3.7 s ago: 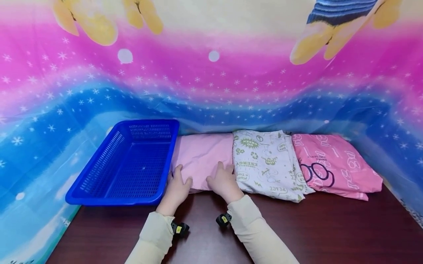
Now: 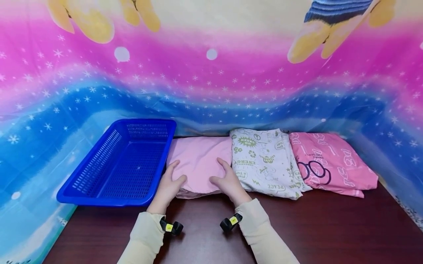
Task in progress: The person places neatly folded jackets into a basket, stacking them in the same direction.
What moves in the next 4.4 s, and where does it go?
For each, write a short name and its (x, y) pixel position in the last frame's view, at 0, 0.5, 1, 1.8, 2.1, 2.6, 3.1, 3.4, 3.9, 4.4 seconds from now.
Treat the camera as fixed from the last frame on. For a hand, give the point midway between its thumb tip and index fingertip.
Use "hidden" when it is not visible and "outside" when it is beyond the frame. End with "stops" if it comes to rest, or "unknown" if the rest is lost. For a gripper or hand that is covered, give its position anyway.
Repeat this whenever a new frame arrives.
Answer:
folded plain light pink jacket: (200, 165) (200, 165) (202, 163) (204, 162) (204, 162) (207, 160) (207, 156) (205, 153) (195, 150) (179, 148)
left hand: (183, 169) (186, 168) (189, 165) (191, 160) (190, 159) (191, 157) (189, 157) (184, 156) (172, 155) (155, 152)
right hand: (216, 169) (218, 169) (220, 164) (224, 158) (225, 156) (227, 153) (228, 151) (226, 151) (216, 151) (201, 152)

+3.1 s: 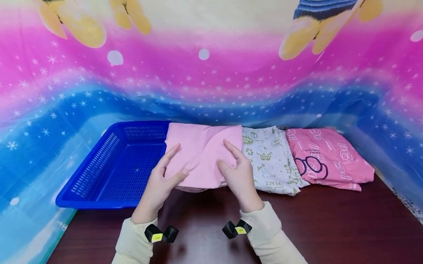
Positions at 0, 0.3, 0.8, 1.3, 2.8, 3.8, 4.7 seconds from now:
folded plain light pink jacket: (203, 155) (200, 153) (190, 150) (174, 149) (130, 149) (120, 157) (124, 160)
left hand: (185, 156) (180, 156) (168, 156) (152, 153) (104, 154) (96, 162) (100, 164)
right hand: (223, 150) (222, 149) (212, 150) (197, 151) (154, 148) (143, 161) (139, 165)

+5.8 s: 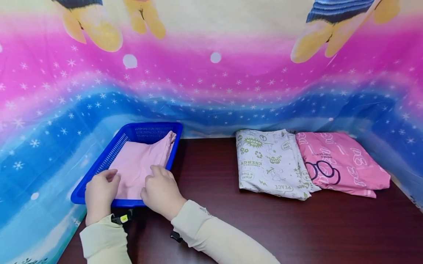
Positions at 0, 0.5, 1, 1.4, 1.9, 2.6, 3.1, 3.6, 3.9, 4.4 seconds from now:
left hand: (117, 173) (123, 173) (130, 171) (137, 169) (147, 164) (172, 163) (192, 166) (210, 172) (218, 169) (236, 161)
right hand: (149, 188) (150, 194) (151, 192) (157, 189) (172, 182) (195, 181) (215, 171) (241, 159) (255, 155) (272, 154)

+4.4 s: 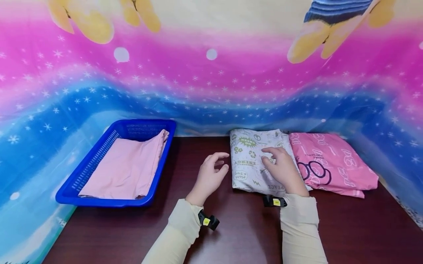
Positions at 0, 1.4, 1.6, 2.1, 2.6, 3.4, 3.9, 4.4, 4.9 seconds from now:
folded white jacket with green print: (262, 161) (260, 162) (259, 161) (253, 165) (250, 165) (245, 168) (241, 168) (239, 168) (237, 167)
left hand: (230, 161) (238, 169) (236, 169) (229, 174) (228, 166) (224, 168) (222, 166) (221, 164) (220, 168)
right hand: (266, 154) (280, 162) (279, 162) (273, 164) (276, 160) (269, 161) (260, 164) (257, 165) (255, 166)

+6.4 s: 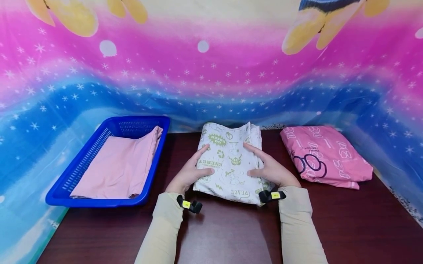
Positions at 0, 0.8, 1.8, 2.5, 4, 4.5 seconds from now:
folded white jacket with green print: (230, 161) (229, 158) (223, 154) (215, 153) (144, 142) (126, 142)
left hand: (214, 157) (212, 153) (205, 149) (194, 147) (117, 138) (97, 137)
right hand: (248, 158) (246, 154) (243, 150) (238, 147) (176, 135) (156, 138)

